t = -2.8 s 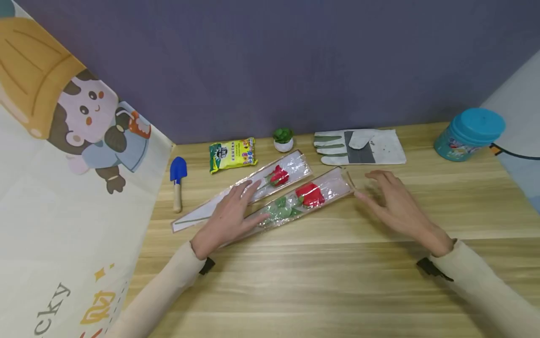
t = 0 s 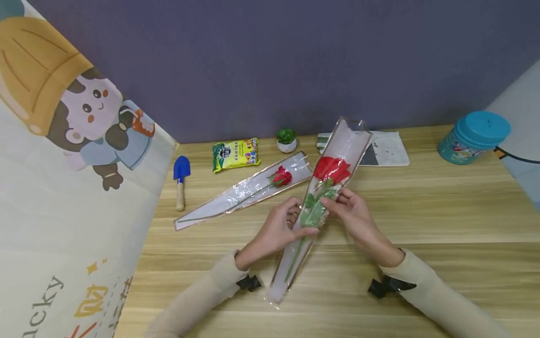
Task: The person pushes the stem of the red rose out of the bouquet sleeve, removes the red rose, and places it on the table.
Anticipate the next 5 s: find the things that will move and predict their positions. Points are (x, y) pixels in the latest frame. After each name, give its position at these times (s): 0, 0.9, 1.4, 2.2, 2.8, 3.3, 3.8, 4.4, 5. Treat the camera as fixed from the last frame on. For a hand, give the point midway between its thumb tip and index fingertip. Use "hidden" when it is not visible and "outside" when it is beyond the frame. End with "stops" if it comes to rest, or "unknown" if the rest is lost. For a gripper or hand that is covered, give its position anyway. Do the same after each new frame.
large leafy red rose: (315, 208) (336, 187) (335, 185) (333, 189) (330, 191) (327, 187) (324, 185) (321, 183) (328, 176)
clear pinkish bouquet sleeve: (315, 208) (336, 185) (335, 183) (333, 189) (330, 192) (327, 192) (323, 190) (320, 189) (327, 185)
left hand: (316, 222) (321, 230) (320, 226) (322, 233) (323, 235) (321, 231) (317, 228) (315, 226) (320, 230)
right hand: (328, 194) (350, 167) (348, 163) (344, 169) (338, 176) (332, 181) (327, 186) (324, 190) (330, 182)

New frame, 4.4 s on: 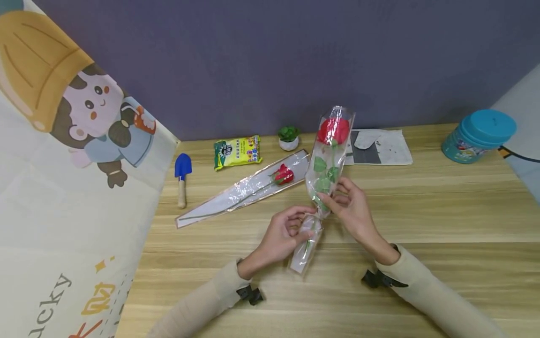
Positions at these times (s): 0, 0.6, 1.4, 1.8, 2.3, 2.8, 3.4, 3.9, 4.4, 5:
large leafy red rose: (324, 181) (331, 174) (347, 172) (346, 174) (345, 175) (341, 173) (341, 175) (340, 176) (336, 176) (328, 172)
clear pinkish bouquet sleeve: (323, 188) (330, 183) (344, 179) (344, 181) (342, 179) (339, 180) (339, 181) (339, 183) (334, 186) (324, 189)
left hand: (318, 225) (323, 230) (327, 239) (327, 243) (327, 228) (328, 226) (330, 230) (330, 228) (328, 226) (324, 221)
right hand: (327, 189) (333, 181) (354, 167) (354, 168) (353, 167) (352, 167) (350, 169) (348, 169) (344, 172) (330, 185)

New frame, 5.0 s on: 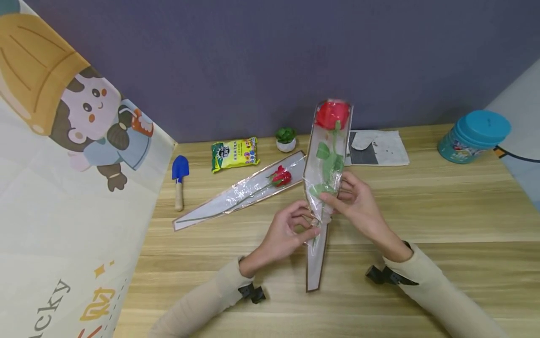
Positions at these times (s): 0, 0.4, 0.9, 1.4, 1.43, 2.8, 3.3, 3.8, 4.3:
large leafy red rose: (325, 173) (325, 170) (326, 169) (333, 166) (334, 165) (330, 165) (337, 170) (343, 175) (341, 177)
clear pinkish bouquet sleeve: (321, 190) (321, 190) (321, 189) (327, 186) (328, 185) (323, 193) (328, 198) (333, 201) (331, 204)
left hand: (322, 222) (319, 220) (319, 220) (323, 224) (324, 225) (320, 218) (325, 226) (328, 231) (327, 232)
right hand: (327, 186) (325, 189) (324, 190) (332, 183) (334, 182) (331, 183) (346, 170) (353, 167) (347, 171)

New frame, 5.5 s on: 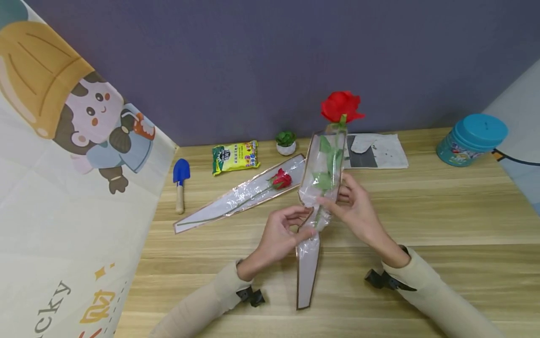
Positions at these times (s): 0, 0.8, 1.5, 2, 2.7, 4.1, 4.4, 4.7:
large leafy red rose: (328, 168) (333, 160) (351, 149) (336, 160) (334, 161) (358, 185) (360, 188) (361, 188)
clear pinkish bouquet sleeve: (317, 207) (319, 206) (328, 205) (318, 213) (319, 217) (328, 231) stops
left hand: (317, 223) (320, 224) (323, 227) (314, 212) (315, 214) (326, 236) stops
right hand: (327, 188) (330, 185) (345, 175) (333, 183) (331, 185) (386, 148) (387, 151) (389, 151)

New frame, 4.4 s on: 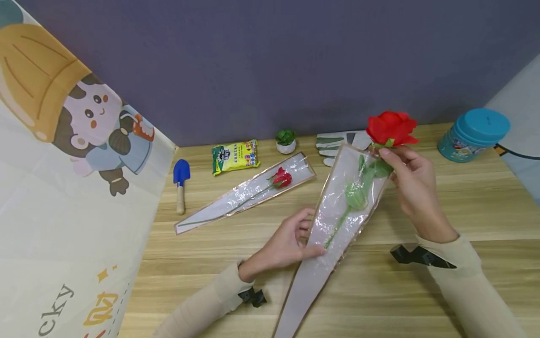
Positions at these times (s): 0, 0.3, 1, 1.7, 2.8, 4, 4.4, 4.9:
large leafy red rose: (360, 187) (362, 186) (363, 189) (379, 178) hidden (454, 221) (457, 220) (462, 221)
clear pinkish bouquet sleeve: (331, 233) (331, 233) (331, 235) (333, 238) (295, 246) stops
left hand: (329, 237) (328, 236) (327, 238) (329, 241) (298, 242) (298, 233) (296, 232) (285, 224)
right hand: (388, 148) (390, 149) (387, 152) (409, 144) unknown

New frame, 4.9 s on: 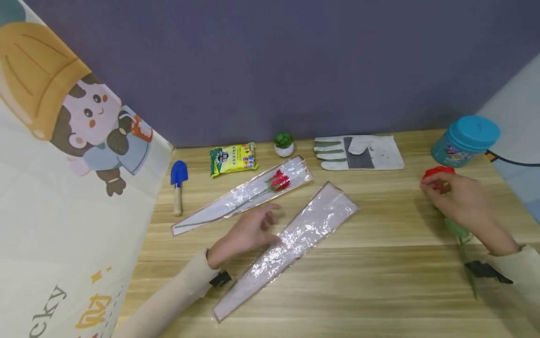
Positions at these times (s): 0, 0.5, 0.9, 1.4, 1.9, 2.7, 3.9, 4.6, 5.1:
small red rosebud in white sleeve: (249, 195) (249, 195) (249, 195) (252, 193) (255, 195) (269, 190) (324, 166) (337, 158) (336, 161)
left hand: (283, 225) (258, 198) (249, 191) (249, 189) (252, 198) (268, 194) (299, 219) (311, 229) (312, 230)
right hand: (427, 188) (350, 192) (298, 202) (284, 200) (282, 199) (293, 185) (334, 151) (353, 137) (351, 141)

